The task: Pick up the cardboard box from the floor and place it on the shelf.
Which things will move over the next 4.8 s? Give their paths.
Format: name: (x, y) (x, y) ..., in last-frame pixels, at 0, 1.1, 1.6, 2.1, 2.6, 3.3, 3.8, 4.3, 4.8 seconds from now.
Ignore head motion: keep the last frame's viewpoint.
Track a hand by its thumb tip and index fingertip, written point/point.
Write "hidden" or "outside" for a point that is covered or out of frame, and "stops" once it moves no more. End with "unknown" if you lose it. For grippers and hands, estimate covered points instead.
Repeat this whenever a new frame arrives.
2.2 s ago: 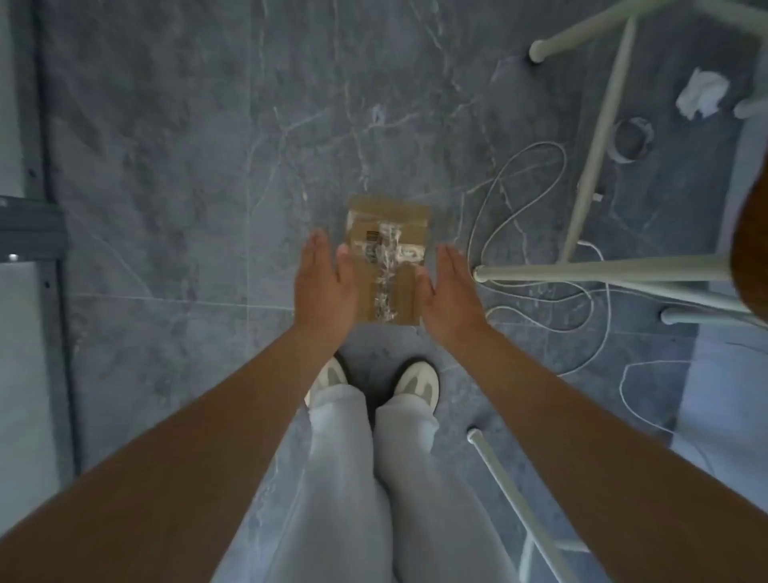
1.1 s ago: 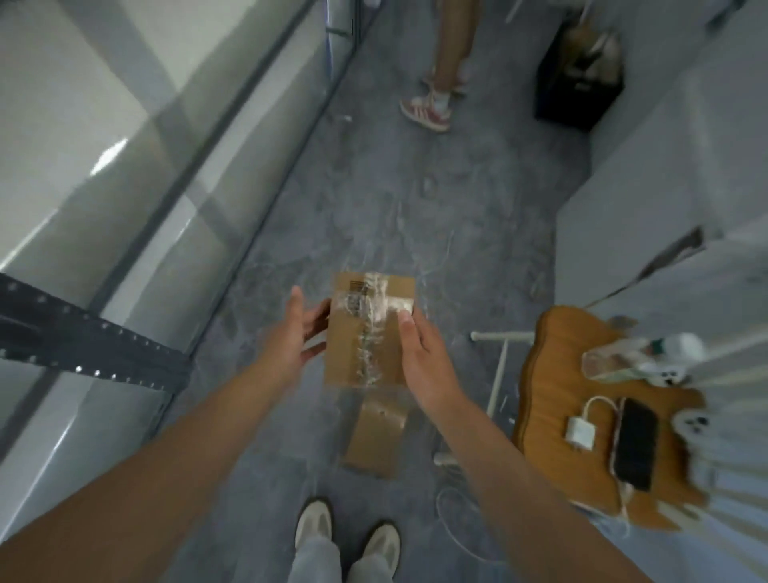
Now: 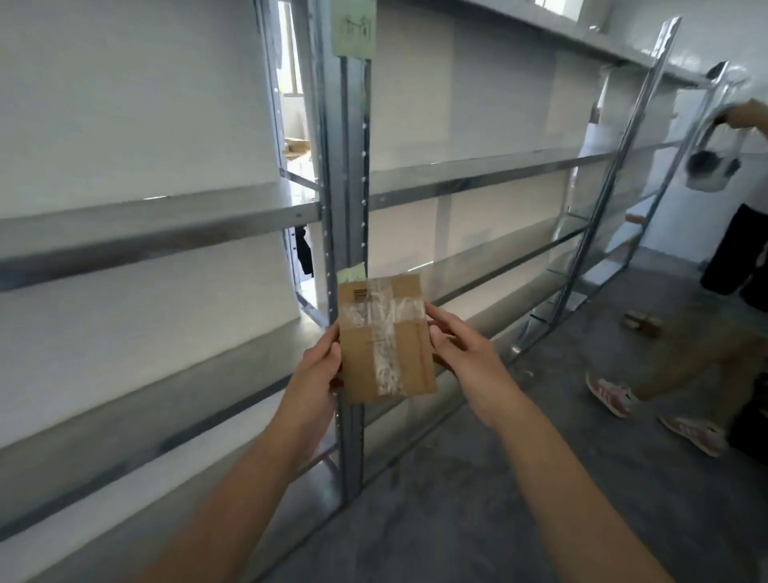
small printed cardboard box with green note: (385, 338) outside outside outside outside outside outside outside outside
left hand: (336, 343)/(349, 321) outside outside outside outside outside outside outside outside
right hand: (431, 329)/(421, 304) outside outside outside outside outside outside outside outside

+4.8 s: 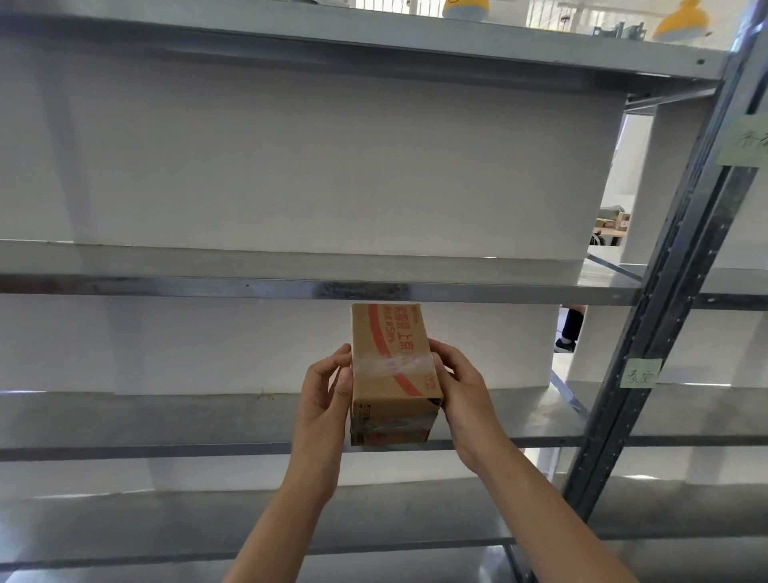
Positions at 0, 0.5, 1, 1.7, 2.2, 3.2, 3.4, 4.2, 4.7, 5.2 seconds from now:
small printed cardboard box with green note: (394, 373) (388, 355) (387, 355) (397, 365) (376, 377) (392, 349) (400, 346) (268, 372) (45, 543) outside
left hand: (348, 369)/(357, 359) (352, 370)/(351, 332) (370, 376)/(364, 334) (342, 366)/(347, 334) (361, 372)/(346, 345) (376, 351)/(344, 358) (337, 348)/(344, 370) (177, 409)/(179, 365) outside unknown
right hand: (430, 349)/(420, 338) (429, 350)/(413, 332) (410, 353)/(413, 339) (424, 357)/(420, 334) (402, 358)/(398, 331) (452, 338)/(449, 313) (461, 335)/(448, 314) (333, 348)/(310, 338) (156, 456)/(121, 455) outside

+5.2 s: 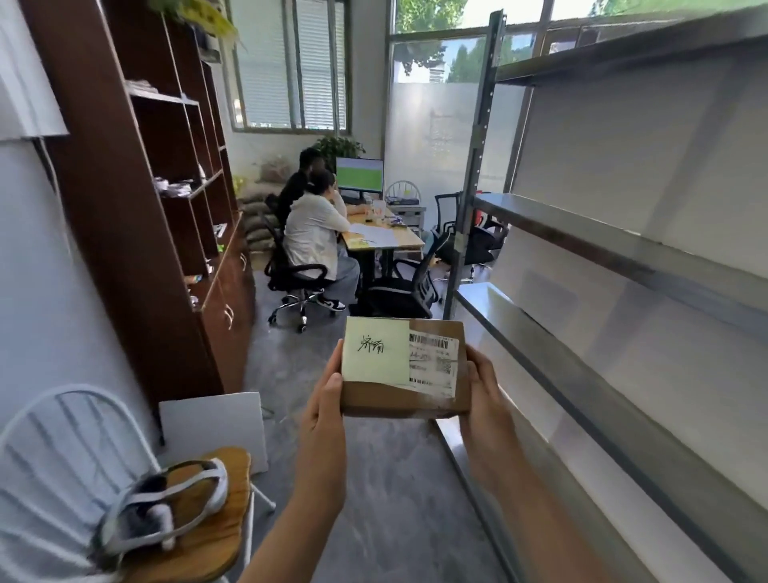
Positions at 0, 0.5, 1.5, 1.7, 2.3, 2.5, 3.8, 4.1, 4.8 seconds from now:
small printed cardboard box with green note: (404, 367) (320, 322) (366, 262) (376, 262) (356, 243) (342, 235) (357, 216) (377, 218) (418, 228)
left hand: (335, 375)/(346, 341) (261, 329)/(270, 304) (329, 262)/(331, 249) (342, 262)/(344, 249) (325, 240)/(329, 231) (312, 233)/(317, 223) (333, 213)/(339, 207) (356, 215)/(361, 210) (401, 222)/(409, 221)
right hand: (467, 360)/(450, 343) (374, 316)/(361, 303) (399, 261)/(389, 251) (408, 260)/(399, 249) (385, 246)/(377, 237) (372, 239)/(365, 231) (378, 220)/(373, 213) (398, 220)/(395, 215) (437, 230)/(435, 225)

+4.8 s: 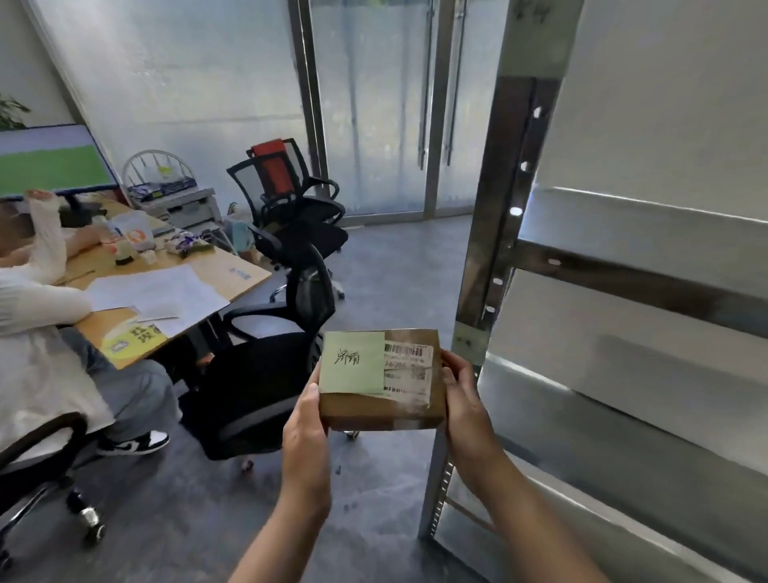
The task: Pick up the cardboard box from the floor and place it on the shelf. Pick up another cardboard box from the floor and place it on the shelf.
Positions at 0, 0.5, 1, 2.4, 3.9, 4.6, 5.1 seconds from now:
small printed cardboard box with green note: (382, 379) (424, 392) (472, 427) (568, 422) (563, 413) (555, 408) (555, 408)
left hand: (311, 383)/(329, 358) (401, 377)/(390, 362) (430, 395)/(440, 392) (527, 403)/(531, 392) (527, 389)/(533, 369) (707, 438)/(727, 385) outside
right hand: (444, 366)/(430, 350) (478, 401)/(470, 384) (528, 446)/(522, 426) (628, 442)/(618, 420) (621, 442)/(609, 421) (741, 463)/outside outside

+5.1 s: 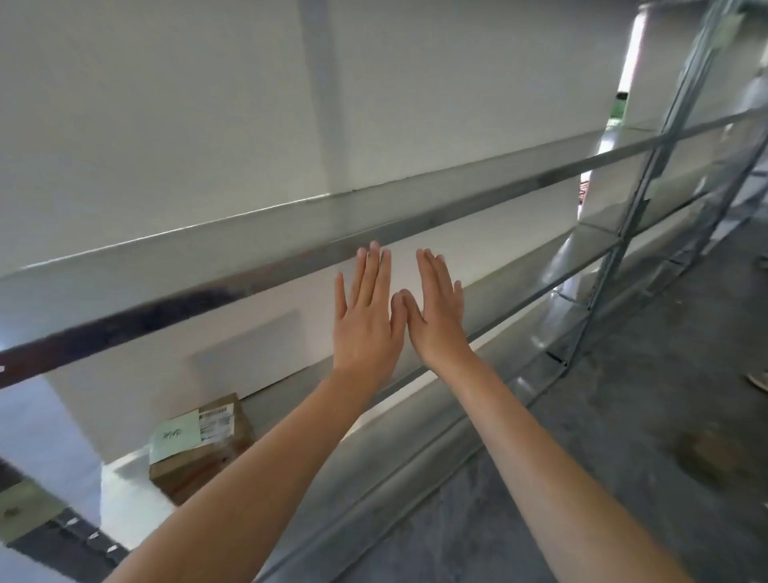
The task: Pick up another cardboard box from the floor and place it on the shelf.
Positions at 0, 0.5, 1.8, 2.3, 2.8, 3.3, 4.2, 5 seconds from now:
left hand: (391, 292)/(378, 251) (597, 277)/(580, 237) (737, 263)/(739, 239) outside outside outside outside outside
right hand: (408, 287)/(422, 251) (624, 284)/(651, 253) outside outside outside outside outside outside

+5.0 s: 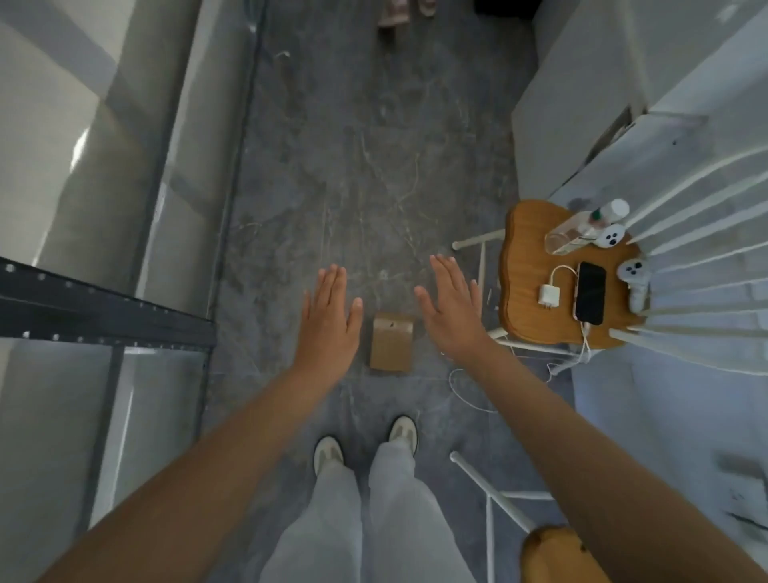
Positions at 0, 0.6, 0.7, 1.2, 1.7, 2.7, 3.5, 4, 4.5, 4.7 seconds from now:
plain cardboard box with small hole: (391, 343) (391, 343) (391, 343) (392, 343) (389, 342) (273, 305) outside hidden hidden hidden
left hand: (353, 297)/(337, 266) (370, 332)/(361, 316) (370, 335)/(362, 322) (364, 348)/(362, 341) (371, 347)/(371, 341) (233, 377)/(213, 347) unknown
right hand: (422, 284)/(435, 256) (417, 329)/(425, 313) (415, 331)/(422, 317) (407, 340)/(413, 338) (410, 328)/(409, 340) (329, 276)/(303, 288) unknown

